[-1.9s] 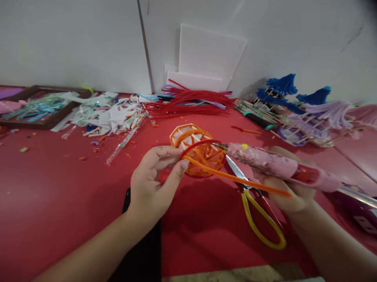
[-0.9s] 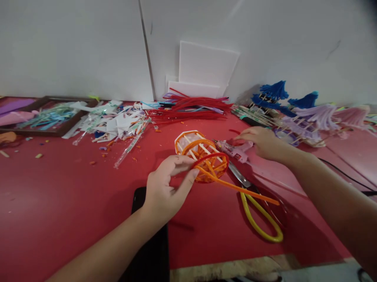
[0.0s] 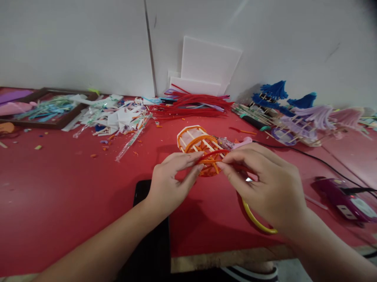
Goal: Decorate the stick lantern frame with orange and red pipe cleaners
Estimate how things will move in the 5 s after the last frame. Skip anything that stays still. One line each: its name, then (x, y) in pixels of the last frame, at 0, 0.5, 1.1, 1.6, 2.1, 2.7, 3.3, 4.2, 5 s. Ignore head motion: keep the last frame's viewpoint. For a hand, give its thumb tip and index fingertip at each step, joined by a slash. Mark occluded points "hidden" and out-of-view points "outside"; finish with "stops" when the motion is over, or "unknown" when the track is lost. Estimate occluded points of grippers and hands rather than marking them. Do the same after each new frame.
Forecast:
left hand: (201, 167)/(204, 156) (202, 169)/(207, 157) (206, 171)/(207, 160) (200, 168)/(198, 162) (200, 167)/(197, 164) (193, 160)/(196, 162) (148, 122)/(146, 123) (195, 159)/(197, 145) (186, 139)/(194, 139)
right hand: (226, 163)/(226, 166) (225, 158)/(224, 161) (222, 159)/(223, 162) (226, 159)/(224, 154) (222, 155)/(221, 148) (221, 158)/(213, 158) (223, 159)/(214, 158) (225, 157)/(217, 156) (227, 155)/(219, 156)

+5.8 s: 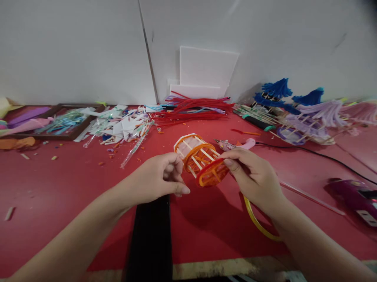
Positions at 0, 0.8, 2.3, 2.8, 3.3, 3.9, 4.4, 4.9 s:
stick lantern frame with orange and red pipe cleaners: (201, 159) (207, 157) (210, 152) (212, 148) (213, 147) (214, 146) (212, 143) (213, 140)
left hand: (189, 191)/(181, 178) (187, 152)/(185, 147) (181, 148)/(182, 149) (187, 188)/(190, 195) (196, 152)/(195, 152) (191, 141)/(193, 146) (188, 145)/(187, 146) (201, 164)/(200, 166)
right hand: (226, 160)/(218, 160) (230, 151)/(224, 151) (234, 148)/(228, 149) (237, 144)/(233, 145) (237, 142)/(236, 146) (239, 142)/(238, 144) (234, 140)/(240, 145) (238, 146)/(240, 144)

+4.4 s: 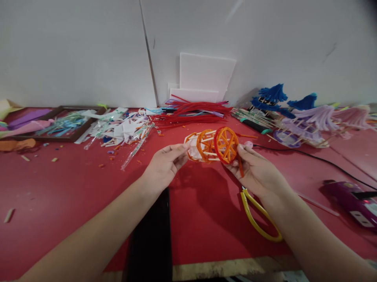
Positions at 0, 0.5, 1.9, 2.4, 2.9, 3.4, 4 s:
stick lantern frame with orange and red pipe cleaners: (211, 146) (212, 142) (216, 140) (216, 140) (215, 140) (213, 142) (216, 140)
left hand: (188, 147)/(187, 149) (201, 166)/(200, 168) (214, 173)/(206, 162) (206, 169)/(208, 175) (210, 165)/(214, 169) (208, 159)/(213, 159) (214, 177)/(210, 171)

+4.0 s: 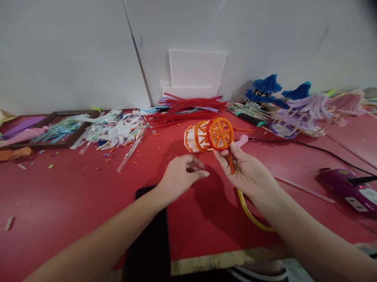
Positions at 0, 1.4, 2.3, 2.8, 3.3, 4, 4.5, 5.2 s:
stick lantern frame with orange and red pipe cleaners: (209, 136) (209, 135) (207, 136) (206, 136) (201, 142) (194, 163) (197, 162) (197, 162)
left hand: (209, 173)/(205, 168) (194, 161)/(193, 156) (178, 152)/(182, 144) (169, 148)/(168, 128) (155, 143)/(164, 134) (197, 165)/(198, 164) (200, 168)/(203, 166) (203, 167)/(203, 171)
right hand: (229, 145)/(231, 143) (228, 143)/(231, 142) (227, 143)/(230, 143) (226, 142)/(232, 145) (222, 144)/(226, 146) (216, 160)/(211, 162) (213, 169)/(206, 164) (213, 167)/(207, 164)

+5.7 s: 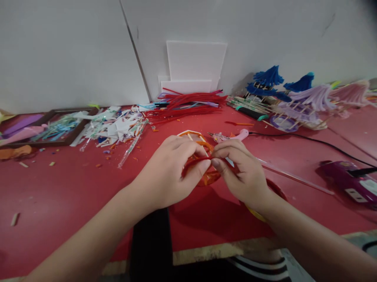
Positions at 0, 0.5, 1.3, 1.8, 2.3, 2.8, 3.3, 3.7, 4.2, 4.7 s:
stick lantern frame with orange and red pipe cleaners: (199, 157) (201, 160) (179, 148) (171, 141) (176, 148) (191, 149) stops
left hand: (205, 163)/(205, 159) (200, 150)/(196, 145) (161, 134)/(163, 138) (143, 138)/(148, 134) (150, 138)/(152, 138) (180, 160)/(182, 155) (184, 162)/(190, 155) (179, 155)/(183, 152) (176, 152)/(178, 148) (187, 160)/(183, 152)
right hand: (214, 159)/(213, 163) (233, 147)/(221, 146) (223, 140)/(224, 156) (196, 180)/(189, 176) (202, 155)/(198, 152) (218, 140)/(216, 139) (213, 154)/(206, 152) (206, 172)/(194, 169) (220, 150)/(217, 139) (213, 146)/(209, 146)

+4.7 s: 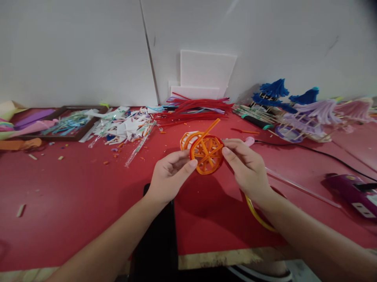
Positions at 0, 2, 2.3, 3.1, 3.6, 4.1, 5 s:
stick lantern frame with orange and red pipe cleaners: (202, 153) (199, 153) (206, 156) (206, 154) (205, 152) (202, 151) (192, 146)
pink hot glue gun: (242, 143) (249, 167) (244, 168) (254, 167) (259, 163) (261, 163) (242, 150)
left hand: (198, 161)/(193, 153) (188, 153)/(185, 154) (194, 158)/(192, 159) (196, 159)/(193, 158) (196, 158)/(193, 158) (194, 158)/(190, 157) (184, 151)/(182, 153)
right hand: (223, 150)/(218, 149) (241, 171)/(237, 169) (237, 171)/(235, 168) (243, 170)/(247, 173) (246, 170)/(254, 175) (249, 169)/(254, 172) (254, 149)/(241, 147)

